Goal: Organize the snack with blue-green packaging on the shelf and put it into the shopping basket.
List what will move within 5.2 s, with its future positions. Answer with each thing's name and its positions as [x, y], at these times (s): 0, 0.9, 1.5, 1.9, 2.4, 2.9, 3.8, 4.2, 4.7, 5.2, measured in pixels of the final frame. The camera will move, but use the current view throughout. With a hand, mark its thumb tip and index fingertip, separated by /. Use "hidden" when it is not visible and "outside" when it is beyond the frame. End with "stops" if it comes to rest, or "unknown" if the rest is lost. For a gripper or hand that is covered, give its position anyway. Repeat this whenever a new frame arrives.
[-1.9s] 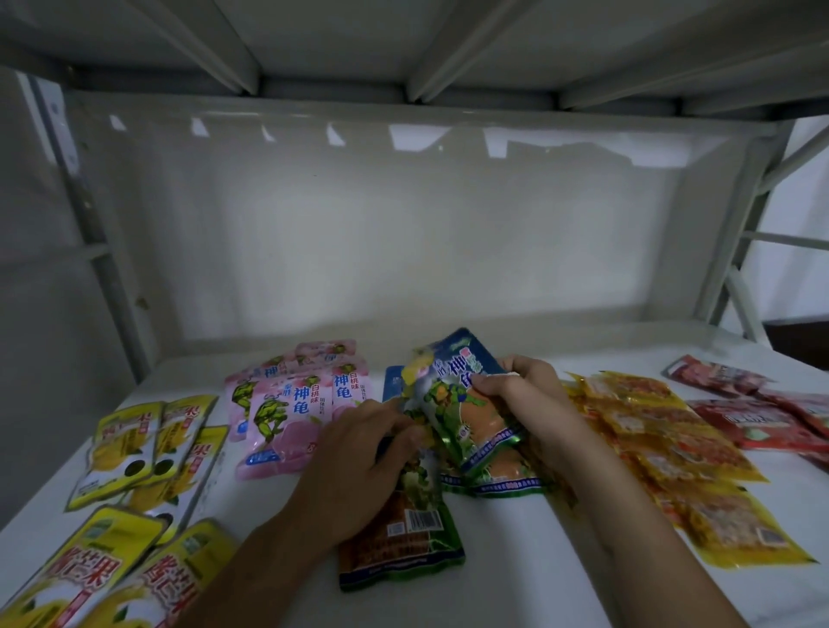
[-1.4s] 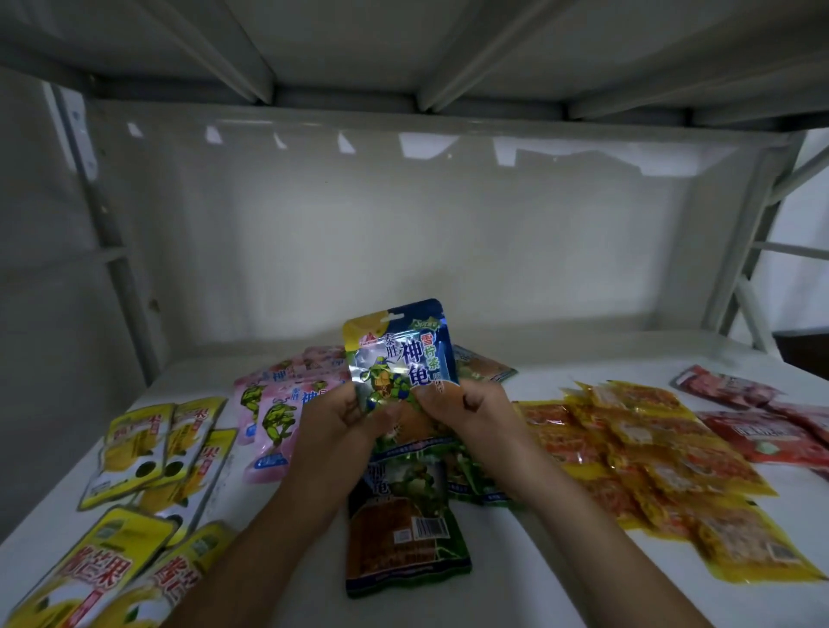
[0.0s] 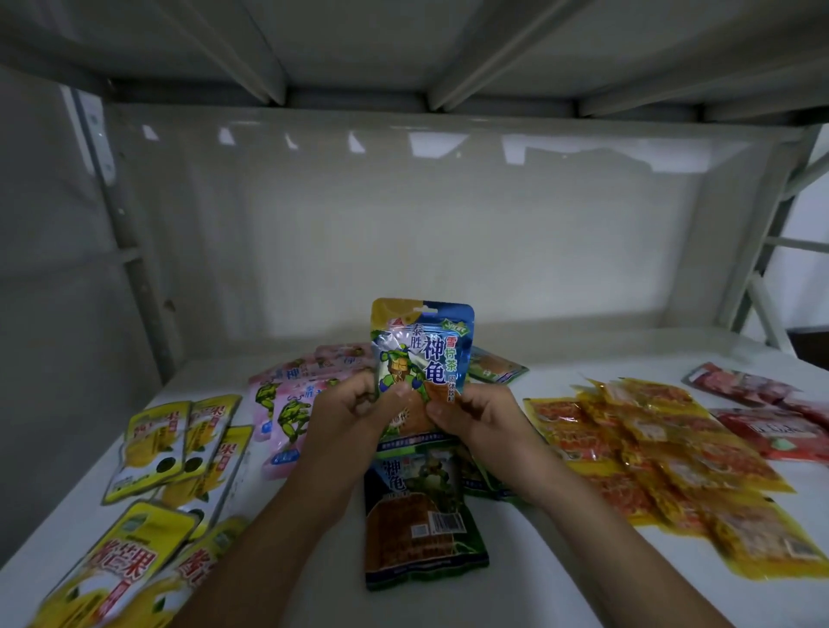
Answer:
blue-green snack packet: [420, 372] [439, 382] [410, 365] [405, 361] [420, 352] [413, 356] [424, 364] [436, 368] [437, 362] [431, 367]
left hand: [417, 377]/[376, 412] [429, 421]/[434, 403] [410, 404]/[418, 409] [423, 400]/[424, 396] [428, 381]/[427, 369] [409, 396]/[419, 383] [411, 402]/[424, 387] [433, 415]/[430, 392] [417, 387]/[427, 390] [412, 393]/[422, 403]
right hand: [430, 403]/[413, 403] [460, 363]/[447, 378] [440, 388]/[437, 402] [435, 389]/[431, 408] [428, 392]/[439, 385] [448, 386]/[446, 357] [436, 384]/[427, 396] [446, 375]/[437, 386] [449, 365]/[455, 403] [445, 364]/[454, 398]

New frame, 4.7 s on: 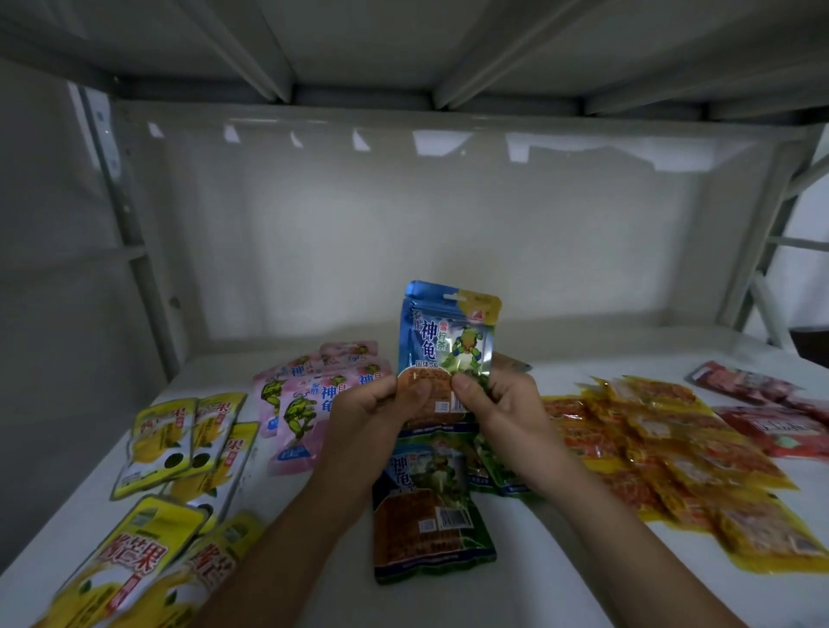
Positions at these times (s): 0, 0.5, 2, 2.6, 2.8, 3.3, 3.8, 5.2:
blue-green snack packet: [444, 359] [438, 365] [445, 435] [441, 444] [422, 475] [425, 487] [414, 508] [409, 523]
blue-green snack packet: [500, 470] [500, 470] [500, 470] [500, 470] [500, 470] [524, 448] [537, 453] [502, 346]
left hand: [425, 383]/[434, 387] [419, 389]/[429, 399] [437, 393]/[443, 400] [430, 398]/[438, 380] [403, 397]/[390, 377] [446, 430]/[444, 395] [474, 427]/[460, 429] [449, 399]/[452, 408]
right hand: [457, 362]/[461, 401] [453, 361]/[460, 395] [460, 356]/[444, 359] [467, 352]/[451, 370] [507, 368]/[495, 380] [488, 410]/[490, 389] [490, 405]/[502, 397] [467, 366]/[469, 385]

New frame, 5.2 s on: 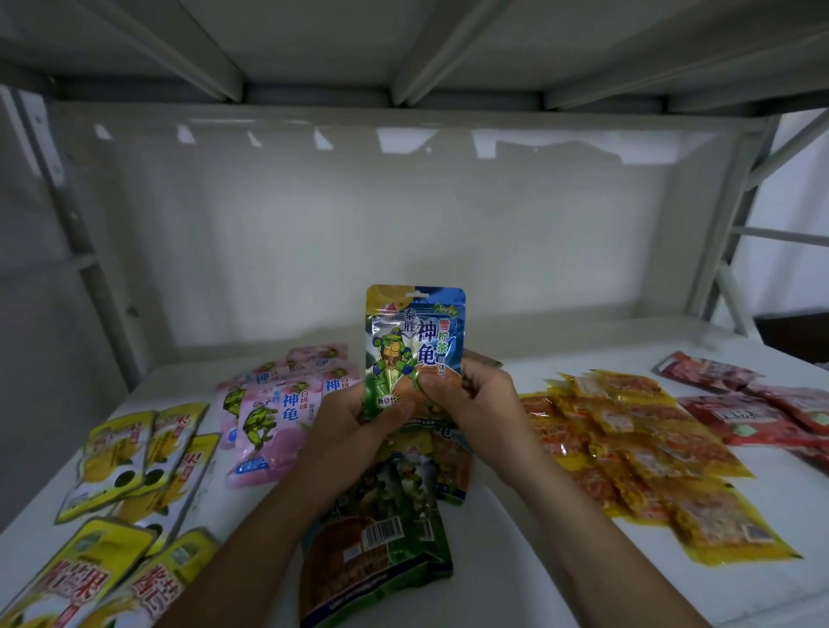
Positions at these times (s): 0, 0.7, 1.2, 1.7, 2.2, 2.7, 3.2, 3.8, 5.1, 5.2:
blue-green snack packet: [414, 357] [386, 357] [389, 359] [398, 364] [387, 376] [405, 367] [413, 378] [421, 375] [363, 359] [391, 352]
left hand: [408, 403]/[410, 412] [401, 394]/[404, 382] [393, 381]/[403, 387] [399, 382]/[412, 391] [399, 386]/[403, 385] [417, 405]/[423, 400] [420, 420]/[424, 398] [429, 421]/[430, 403] [374, 352]/[396, 363] [371, 354]/[400, 358]
right hand: [420, 370]/[431, 387] [424, 377]/[403, 381] [423, 378]/[413, 389] [419, 388]/[413, 381] [413, 369]/[415, 397] [428, 372]/[424, 365] [442, 357]/[427, 358] [440, 354]/[430, 370] [372, 404]/[374, 377] [387, 386]/[387, 379]

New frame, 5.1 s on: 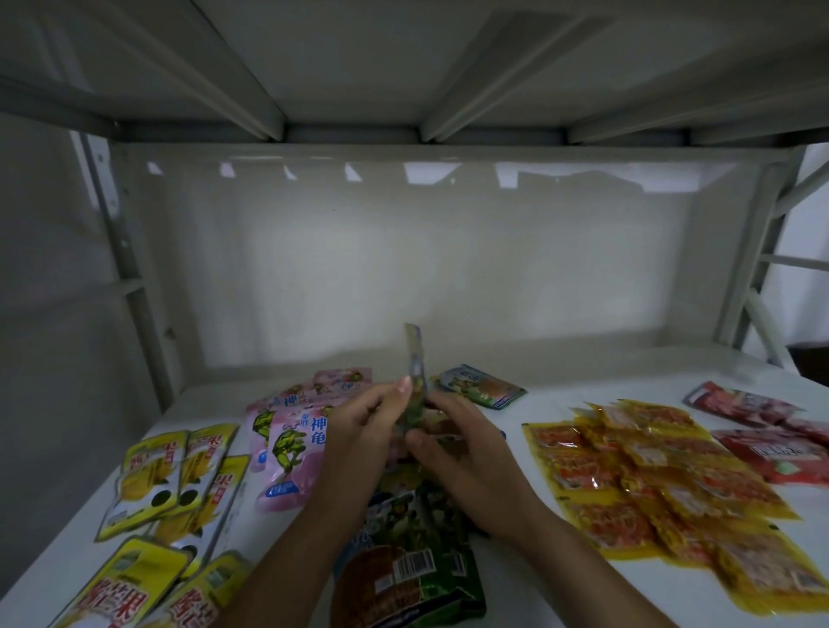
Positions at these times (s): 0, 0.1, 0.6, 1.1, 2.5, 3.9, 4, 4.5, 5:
blue-green snack packet: [414, 392] [440, 386] [415, 394] [428, 389] [445, 391] [442, 419] [433, 426] [435, 481] [430, 487]
blue-green snack packet: [479, 498] [479, 498] [479, 498] [479, 498] [479, 498] [479, 498] [479, 498] [479, 498] [495, 459]
left hand: [407, 379]/[427, 391] [403, 381]/[431, 385] [407, 393]/[416, 397] [423, 400]/[432, 412] [435, 429]/[446, 414] [420, 418]/[426, 426] [408, 419]/[413, 434] [390, 419]/[357, 458] [434, 446]/[422, 442]
right hand: [405, 431]/[405, 404] [418, 413]/[417, 405] [437, 417]/[434, 410] [452, 404]/[470, 437] [455, 383]/[446, 389] [455, 392]/[450, 415] [439, 401]/[459, 423] [486, 433]/[486, 426] [457, 449]/[496, 436]

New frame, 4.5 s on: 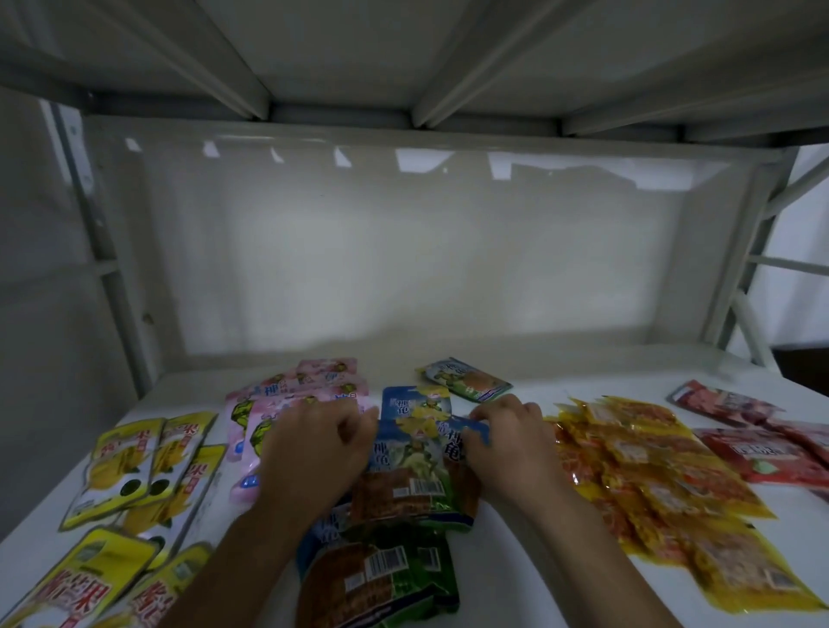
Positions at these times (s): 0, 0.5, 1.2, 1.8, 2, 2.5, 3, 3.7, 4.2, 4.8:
blue-green snack packet: [414, 474] [409, 480] [410, 500] stops
blue-green snack packet: [464, 466] [471, 451] [486, 370] [427, 353] [437, 356] [430, 380] [388, 401] [331, 390] [397, 395] [414, 383]
left hand: [370, 410]/[335, 450] [415, 439]/[403, 435] [438, 398]/[429, 390] [426, 391]/[423, 392] [436, 390]/[441, 394] [442, 405]/[451, 412] [441, 401]/[444, 409] [422, 395]/[428, 388] [434, 412]/[437, 411] [428, 398]/[431, 393]
right hand: [469, 427]/[470, 420] [439, 442]/[479, 430] [502, 377]/[512, 357] [453, 396]/[442, 400] [458, 392]/[446, 403] [460, 385]/[453, 396] [458, 388]/[445, 395] [442, 401]/[436, 411] [460, 386]/[461, 416] [446, 404]/[444, 393]

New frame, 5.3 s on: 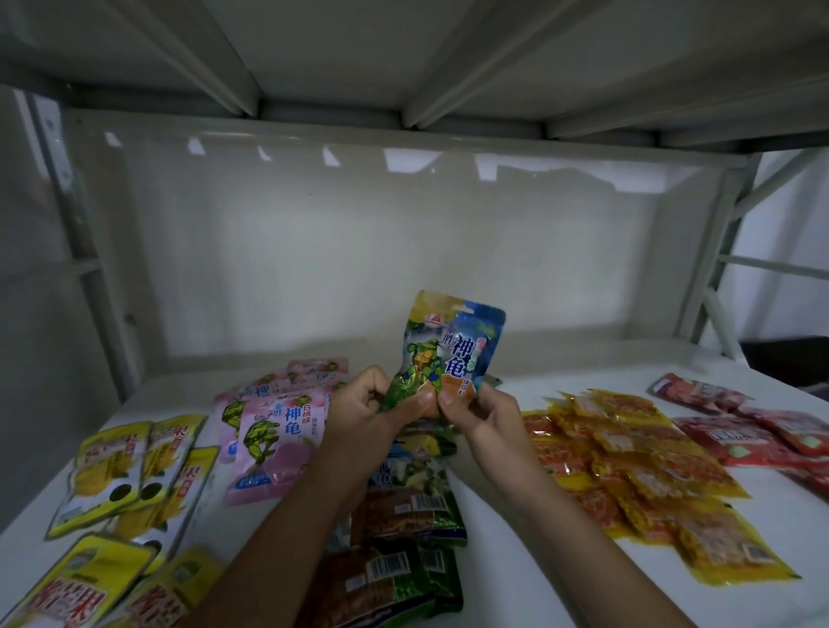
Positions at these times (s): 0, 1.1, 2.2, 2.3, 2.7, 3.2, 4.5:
blue-green snack packet: [444, 361] [409, 396] [434, 384] [436, 381] [439, 377] [407, 368] [425, 366]
left hand: [426, 397]/[393, 413] [404, 379]/[411, 381] [419, 406]/[434, 388] [423, 403]/[430, 389] [433, 414]/[435, 405] [407, 395]/[414, 394] [423, 390]/[435, 397]
right hand: [441, 399]/[433, 391] [426, 394]/[411, 395] [447, 371]/[448, 392] [450, 371]/[447, 389] [451, 371]/[445, 385] [431, 395]/[440, 412] [460, 370]/[458, 410]

